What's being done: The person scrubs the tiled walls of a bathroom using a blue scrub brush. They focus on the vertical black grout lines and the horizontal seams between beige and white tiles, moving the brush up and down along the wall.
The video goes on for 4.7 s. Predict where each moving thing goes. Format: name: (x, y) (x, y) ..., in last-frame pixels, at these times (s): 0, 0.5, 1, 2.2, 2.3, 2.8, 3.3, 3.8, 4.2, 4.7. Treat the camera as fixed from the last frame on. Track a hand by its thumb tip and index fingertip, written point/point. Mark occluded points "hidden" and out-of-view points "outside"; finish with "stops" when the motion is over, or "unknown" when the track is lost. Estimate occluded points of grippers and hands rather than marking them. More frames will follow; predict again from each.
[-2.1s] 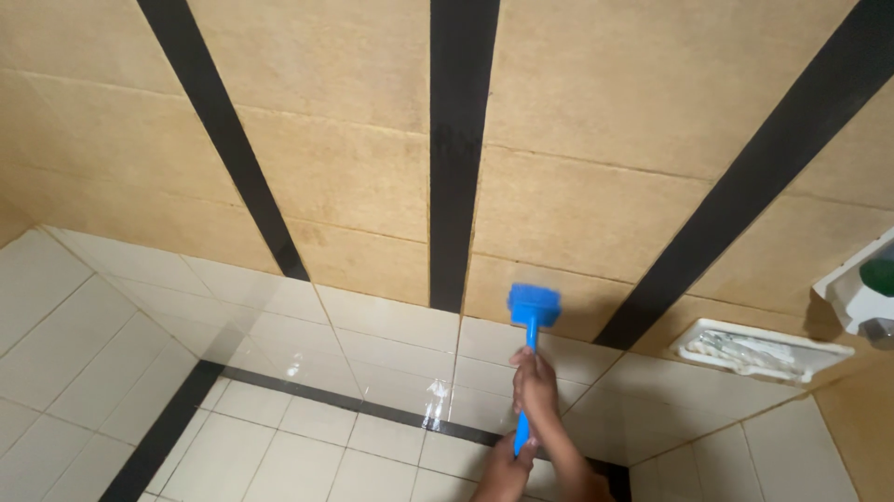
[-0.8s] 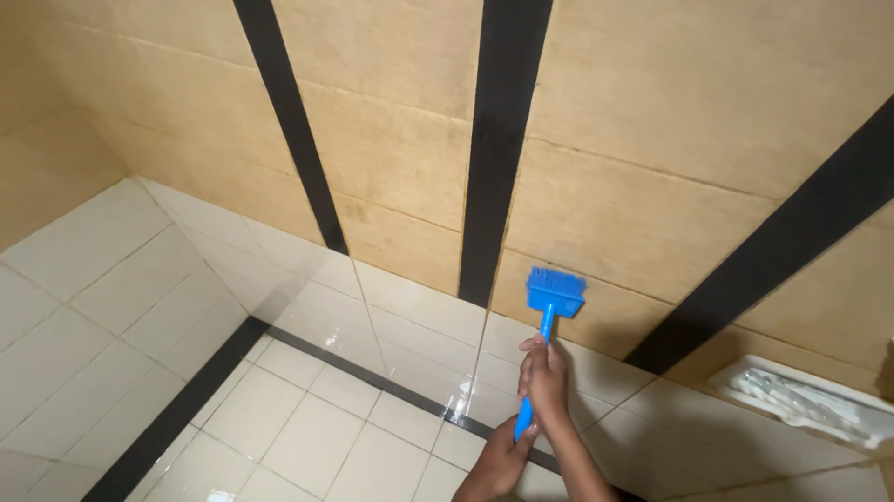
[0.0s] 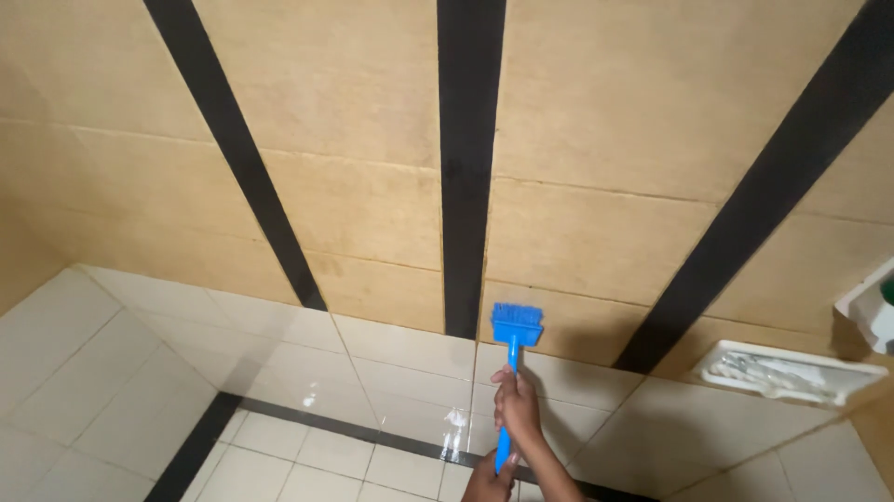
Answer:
blue scrub brush: (513, 357) (508, 358) (511, 357) (518, 381) (520, 383) (525, 392) (513, 395) (496, 384) (525, 388) (569, 382)
left hand: (515, 454)/(518, 460) (512, 457)/(515, 465) (517, 456)/(524, 463) (532, 481)/(532, 494) (534, 485)/(535, 496) (537, 493)/outside (526, 498)/outside (513, 477)/(507, 501) (536, 495)/outside (558, 492)/(558, 494)
right hand: (507, 366)/(493, 381) (499, 365)/(488, 380) (501, 365)/(492, 377) (512, 382)/(505, 404) (514, 385)/(507, 407) (519, 393)/(511, 416) (505, 396)/(498, 417) (487, 387)/(482, 408) (520, 392)/(512, 411) (562, 390)/(548, 408)

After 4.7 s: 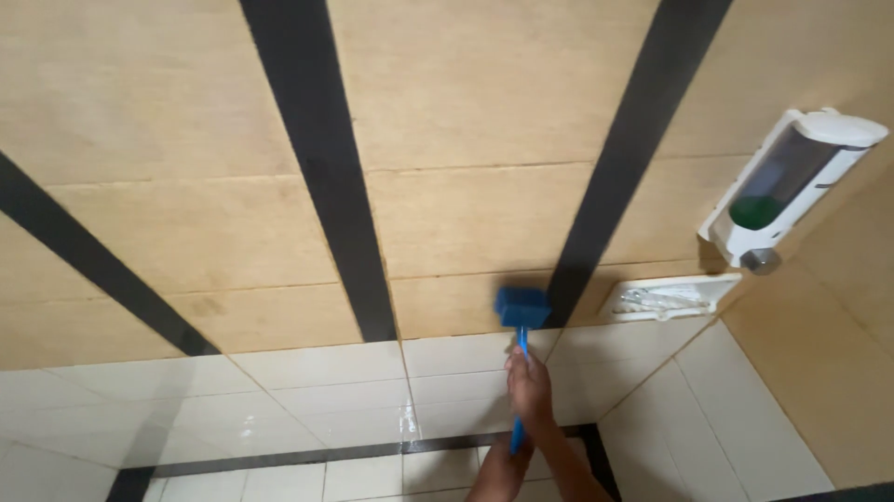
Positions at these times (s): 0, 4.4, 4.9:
blue scrub brush: (524, 340) (251, 421) (266, 348)
right hand: (519, 351)/(508, 371) (241, 422)/(238, 440) (261, 354)/(255, 371)

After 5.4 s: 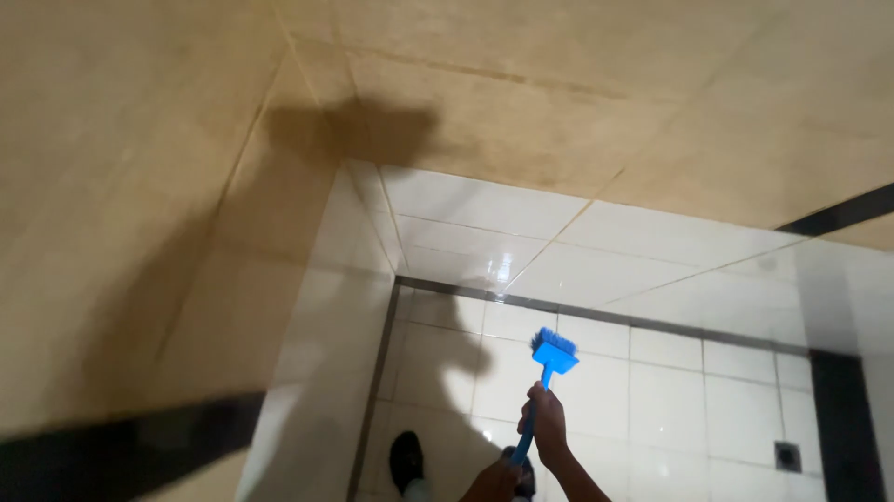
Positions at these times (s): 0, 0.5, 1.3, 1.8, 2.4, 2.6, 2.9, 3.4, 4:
blue scrub brush: (546, 376) (465, 325) (441, 334) (417, 340) stops
left hand: (510, 466)/(512, 458) (430, 412)/(428, 412) (420, 410)/(418, 411) (409, 407)/(413, 400) (401, 406)/(405, 400) (403, 407)/(404, 403) (400, 404)/(406, 400) (394, 389)/(405, 390) (389, 387)/(395, 388)
right hand: (537, 382)/(527, 396) (461, 334)/(446, 340) (434, 342)/(426, 349) (410, 347)/(406, 352) (401, 356)/(396, 355) (404, 356)/(399, 353) (406, 356)/(399, 352) (414, 345)/(407, 338) (402, 358)/(401, 339)

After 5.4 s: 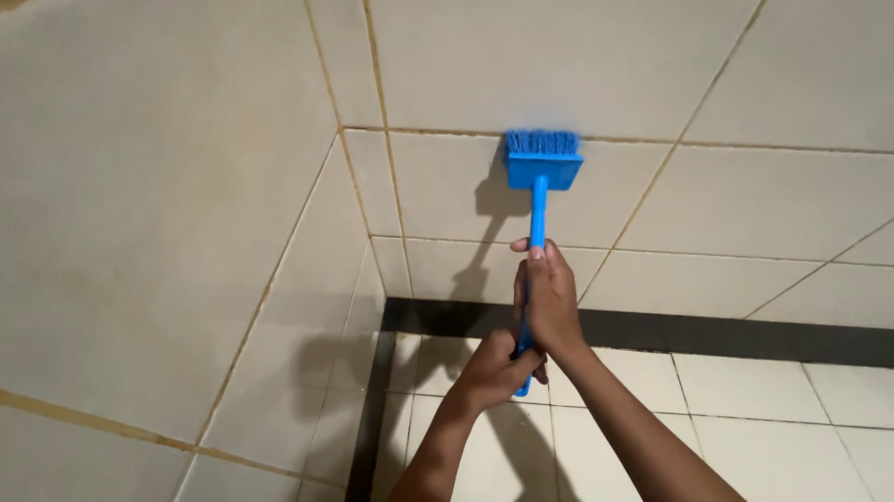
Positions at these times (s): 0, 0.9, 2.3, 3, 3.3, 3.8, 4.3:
blue scrub brush: (538, 216) (515, 239) (514, 228) (514, 221) (511, 228) (505, 223) (500, 218)
left hand: (541, 354)/(543, 366) (525, 360)/(526, 374) (517, 356)/(522, 364) (518, 350)/(522, 365) (514, 354)/(521, 363) (513, 350)/(521, 353) (505, 348)/(513, 357)
right hand: (535, 249)/(514, 252) (516, 263)/(498, 270) (515, 252)/(496, 263) (513, 249)/(495, 260) (510, 255)/(494, 265) (504, 252)/(488, 262) (499, 246)/(483, 257)

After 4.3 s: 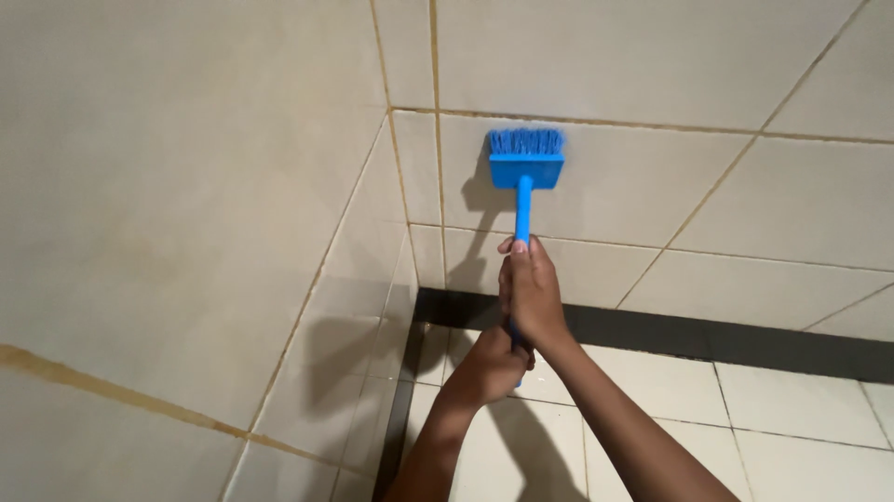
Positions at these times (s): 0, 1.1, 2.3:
left hand: (520, 347)/(527, 357) (520, 335)/(528, 303) (530, 333)/(535, 306)

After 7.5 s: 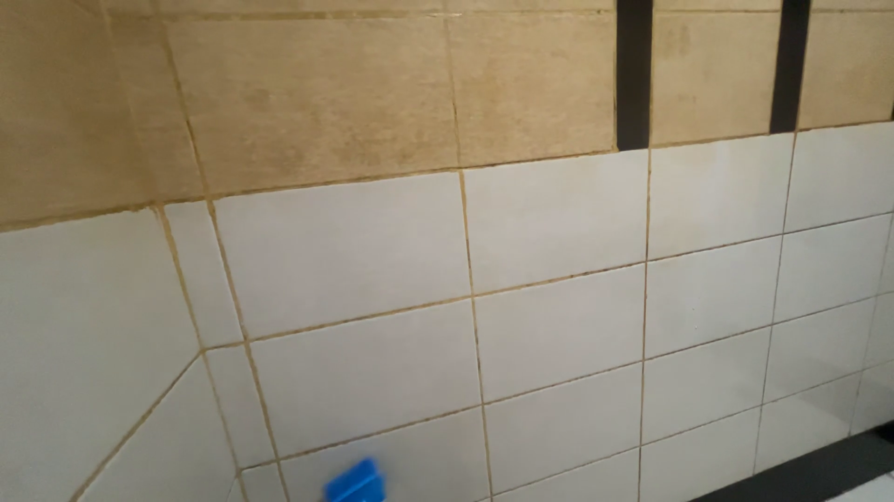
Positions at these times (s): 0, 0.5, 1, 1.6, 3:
blue scrub brush: hidden (413, 479) (404, 498) (405, 496) (405, 484)

